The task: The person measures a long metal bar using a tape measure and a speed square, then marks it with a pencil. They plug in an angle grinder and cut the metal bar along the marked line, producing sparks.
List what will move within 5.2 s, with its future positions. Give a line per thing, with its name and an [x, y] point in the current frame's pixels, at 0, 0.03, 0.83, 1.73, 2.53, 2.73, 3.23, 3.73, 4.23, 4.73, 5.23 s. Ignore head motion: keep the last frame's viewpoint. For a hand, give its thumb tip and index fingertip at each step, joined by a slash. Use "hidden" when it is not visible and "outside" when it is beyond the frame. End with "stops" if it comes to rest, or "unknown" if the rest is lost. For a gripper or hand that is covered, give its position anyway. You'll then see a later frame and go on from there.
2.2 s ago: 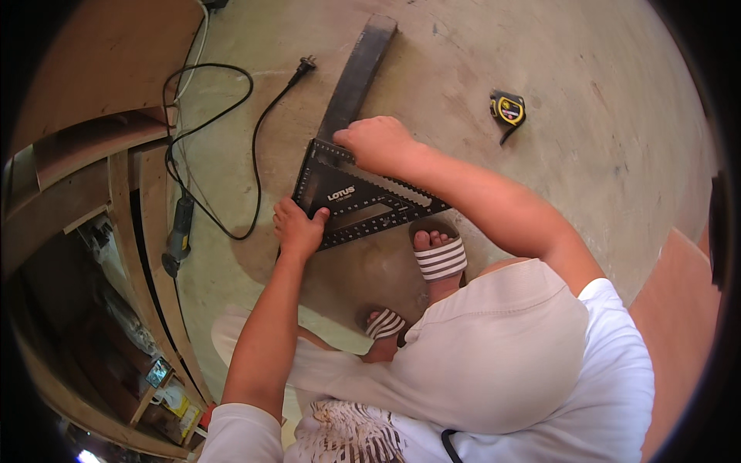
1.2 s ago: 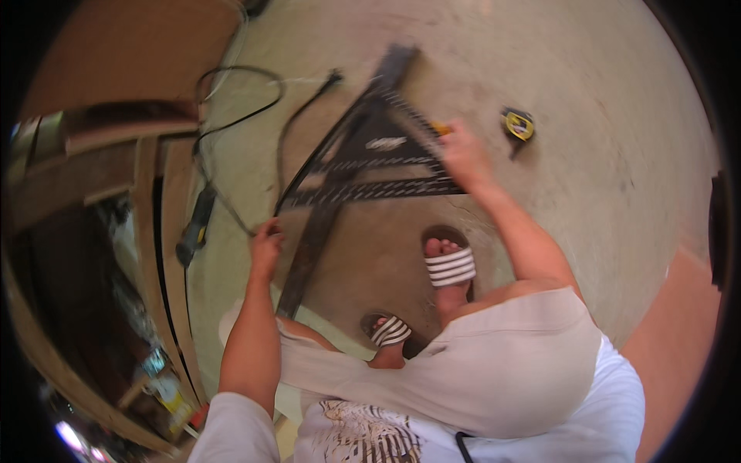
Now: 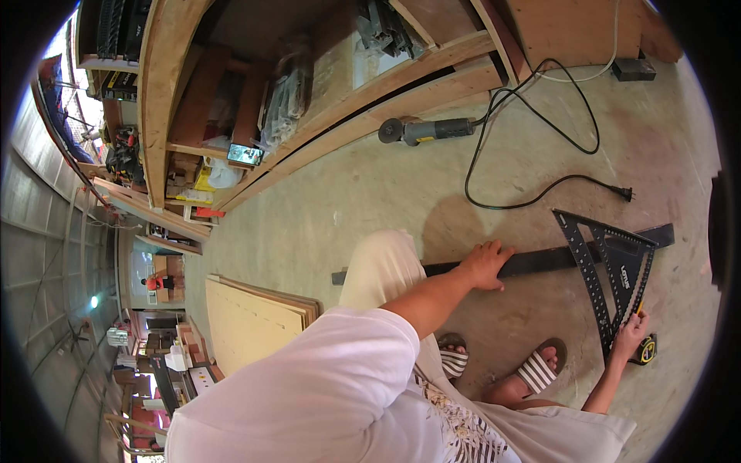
long dark metal bar: [515, 264] [515, 264] [593, 281] stops
black triangular speed square: [614, 269] [614, 270] [561, 281] [552, 286] [553, 282] [554, 282] [553, 283] [549, 285] [550, 287] [546, 279] [564, 283]
yellow pencil: [640, 314] [641, 313] [599, 296] [587, 303] [587, 301] [588, 300] [588, 300] [597, 258] [592, 256] [598, 310] [597, 295]
left hand: [499, 276]/[511, 250] [496, 272]/[507, 247] [537, 250]/[537, 247] [529, 246]/[531, 239] [528, 243]/[529, 235] [529, 244]/[529, 234] [528, 244]/[530, 236] [532, 246]/[531, 238] [532, 248]/[533, 239] [531, 242]/[530, 235] [516, 225]/[516, 223]
right hand: [634, 315]/[633, 311] [634, 315]/[633, 310] [596, 302]/[598, 297] [586, 312]/[588, 310] [586, 310]/[589, 309] [586, 310]/[589, 307] [586, 310]/[589, 308] [599, 273]/[600, 269] [595, 276]/[593, 272] [600, 317]/[601, 317] [596, 307]/[600, 306]

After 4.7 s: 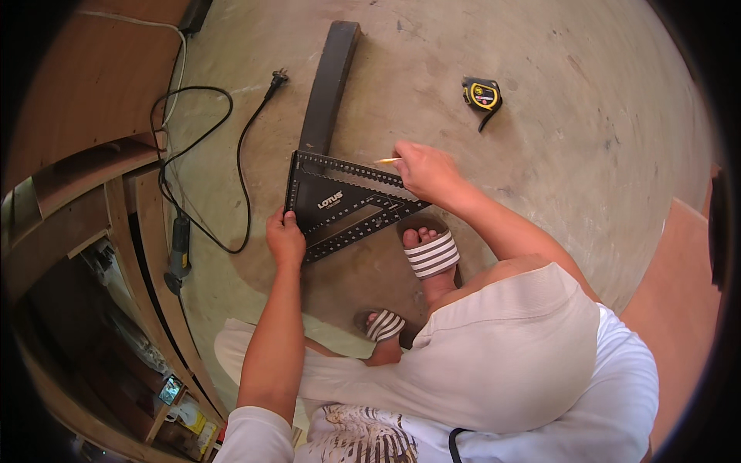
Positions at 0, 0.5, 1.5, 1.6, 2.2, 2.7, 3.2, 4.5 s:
black triangular speed square: [338, 203] [334, 197] [349, 189] [339, 205] [360, 210] stops
yellow pencil: [388, 161] [372, 155] [397, 145] [381, 161] [398, 175] [395, 175] [398, 172] [393, 174]
left hand: [288, 211]/[285, 206] [267, 221]/[271, 214] [291, 268]/[281, 260] [262, 266]/[261, 263] [324, 223]/[308, 219] stops
right hand: [396, 162]/[401, 157] [385, 161]/[388, 153] [405, 153]/[405, 146] [393, 167]/[393, 160] [408, 179]/[413, 176] [405, 181]/[409, 175] [408, 178]/[411, 172] [402, 181]/[407, 172]

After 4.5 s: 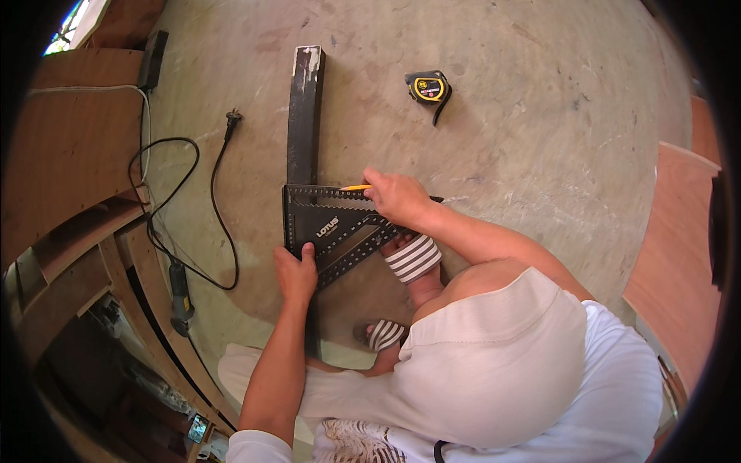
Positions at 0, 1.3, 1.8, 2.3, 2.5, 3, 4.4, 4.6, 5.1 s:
long dark metal bar: [301, 222] [301, 222] [301, 222] [301, 222] [303, 241] [318, 247] [304, 245] [290, 255] [259, 280]
black triangular speed square: [332, 227] [342, 224] [332, 227] [360, 72] [413, 27] [350, 62] outside [282, 3] outside
yellow pencil: [357, 188] [311, 181] [366, 187] [443, 76] [466, 63] [437, 75] outside outside outside
left hand: [307, 245]/[288, 250] [313, 243]/[292, 248] [309, 243]/[289, 248] [286, 254]/[275, 247] [316, 253]/[290, 246] [345, 258]/[315, 253] [329, 274]/[301, 260] [318, 282]/[294, 267] [287, 288]/[272, 272]
right hand: [367, 192]/[370, 182] [332, 177]/[331, 177] [379, 185]/[383, 178] [440, 84]/[436, 83] [465, 69]/[454, 72] [438, 82]/[429, 87] outside outside outside

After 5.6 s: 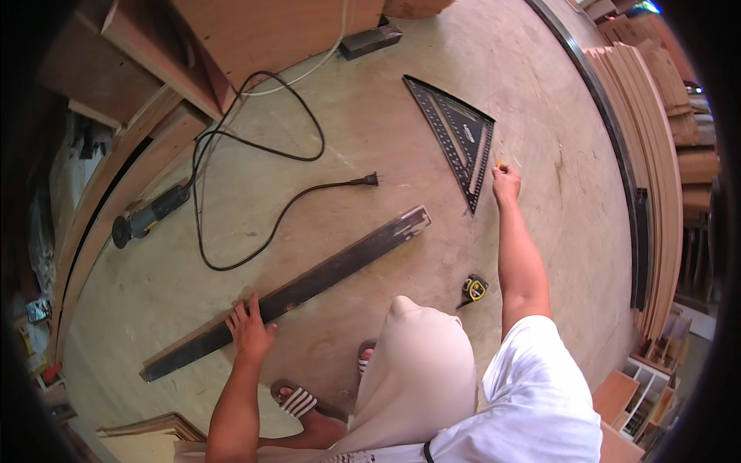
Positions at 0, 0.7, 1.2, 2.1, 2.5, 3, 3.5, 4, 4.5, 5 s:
long dark metal bar: [287, 297] [271, 304] [272, 315] stops
yellow pencil: [498, 164] [491, 190] stops
grey corded angle grinder: [150, 214] [150, 214] [150, 214] [147, 227] [79, 274] [96, 327] [102, 380] [113, 424] [107, 418] [106, 423]
left hand: [272, 325]/[253, 295] [280, 332]/[259, 299] [169, 257]/[168, 256] [150, 208]/[154, 222] [92, 253]/[83, 245] [111, 316]/[89, 305] [110, 359]/[100, 356] [123, 408]/[108, 399] [114, 398]/[104, 388] [111, 402]/[98, 394]
right hand: [494, 167]/[498, 168] [429, 198]/[432, 192] [340, 179]/[353, 173] [642, 102]/[607, 52] unknown

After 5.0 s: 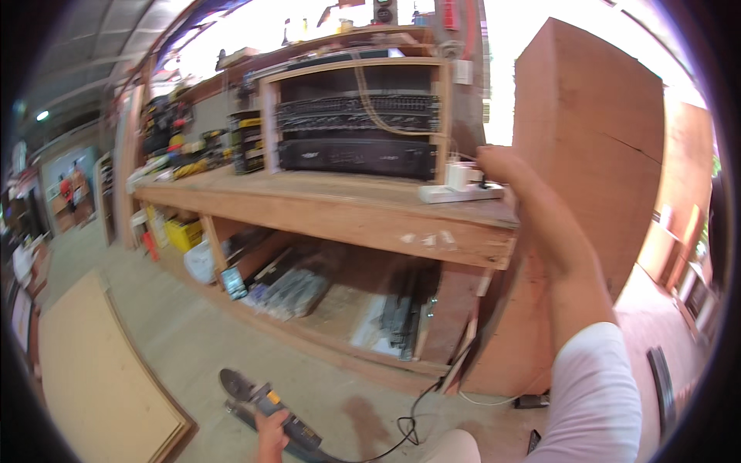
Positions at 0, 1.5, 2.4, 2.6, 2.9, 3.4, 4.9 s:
grey corded angle grinder: [271, 407] outside outside outside outside outside outside
left hand: [287, 411]/[275, 395] outside/[471, 458] outside outside outside outside [316, 405]/[317, 399]
right hand: [488, 166]/[489, 166] outside outside outside outside outside outside

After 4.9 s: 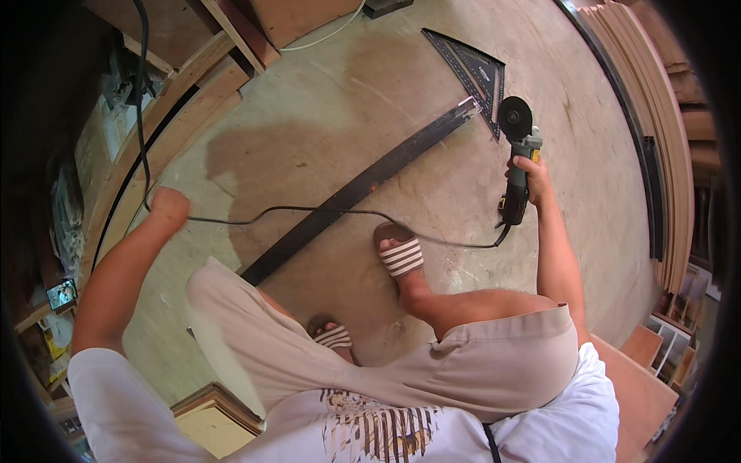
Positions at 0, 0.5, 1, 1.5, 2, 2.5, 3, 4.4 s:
long dark metal bar: [330, 210] [330, 210] [347, 201] [347, 202] [342, 203] stops
grey corded angle grinder: [520, 162] [483, 190] [474, 192] [469, 188] stops
left hand: [180, 217]/[174, 213] [253, 188]/[237, 175] [352, 219]/[335, 188] [336, 225]/[327, 207] stops
right hand: [516, 160]/[516, 155] [477, 192]/[477, 185] [467, 196]/[467, 188] [460, 194]/[462, 184] stops

